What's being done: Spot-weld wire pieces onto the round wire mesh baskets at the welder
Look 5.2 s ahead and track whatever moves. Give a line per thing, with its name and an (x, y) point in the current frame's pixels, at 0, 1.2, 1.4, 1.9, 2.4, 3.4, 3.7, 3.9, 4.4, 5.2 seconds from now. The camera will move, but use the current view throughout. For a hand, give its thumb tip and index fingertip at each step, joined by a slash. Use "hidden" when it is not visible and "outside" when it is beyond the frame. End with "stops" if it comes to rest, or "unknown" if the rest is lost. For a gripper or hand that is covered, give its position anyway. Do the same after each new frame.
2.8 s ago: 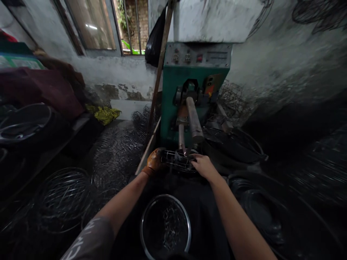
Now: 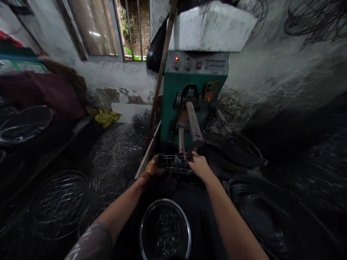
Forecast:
round wire mesh basket: (175, 163) (183, 165) (177, 164) (177, 163) (187, 163) (185, 165) (181, 165) (177, 165) (177, 164) (188, 164)
left hand: (168, 169)/(163, 156) (169, 169)/(169, 158) (166, 169)/(165, 157) (167, 169)/(164, 157) (175, 172)/(175, 153) (173, 170)/(172, 159) (170, 169)/(168, 157) (168, 168)/(166, 156) (169, 169)/(166, 157) (176, 170)/(176, 153)
right hand: (188, 161)/(185, 156) (199, 166)/(194, 163) (192, 161)/(187, 159) (191, 161)/(187, 158) (207, 166)/(204, 161) (201, 165)/(197, 162) (195, 163)/(191, 159) (192, 161)/(187, 159) (190, 160)/(185, 158) (202, 167)/(200, 166)

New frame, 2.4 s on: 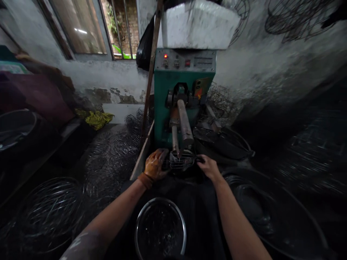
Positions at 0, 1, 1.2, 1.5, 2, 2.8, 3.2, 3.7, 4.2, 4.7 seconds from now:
round wire mesh basket: (181, 160) (179, 163) (175, 163) (172, 163) (172, 162) (182, 162) (182, 163) (182, 163) stops
left hand: (169, 170)/(168, 152) (168, 168)/(167, 157) (165, 168)/(162, 156) (163, 167)/(160, 155) (164, 168)/(160, 156) (170, 168)/(170, 152) (168, 168)/(170, 153) unknown
right hand: (200, 162)/(197, 158) (194, 161)/(190, 159) (188, 160)/(184, 157) (185, 159)/(180, 157) (183, 158)/(179, 156) (196, 163)/(193, 163) (198, 163)/(195, 163) (197, 165)/(196, 166) (199, 167)/(197, 166) (203, 174)/(201, 172)

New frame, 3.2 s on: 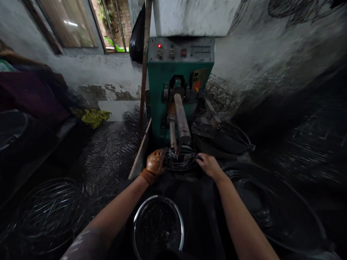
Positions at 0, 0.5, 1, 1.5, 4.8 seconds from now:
round wire mesh basket: (180, 159) (180, 158) (179, 158) (177, 159) (169, 159)
right hand: (196, 159)/(194, 159) (195, 161)/(194, 161) (198, 162)/(196, 161) (202, 169)/(199, 168) (181, 154)/(178, 153)

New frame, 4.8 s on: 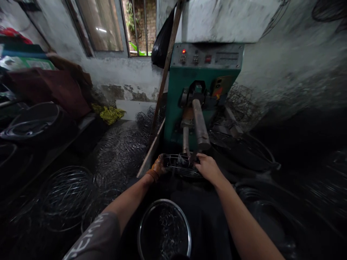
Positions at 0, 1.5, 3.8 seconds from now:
round wire mesh basket: (181, 165) (192, 169) (185, 163)
right hand: (195, 162)/(191, 160) (199, 168)/(196, 169) (198, 184)/(196, 183)

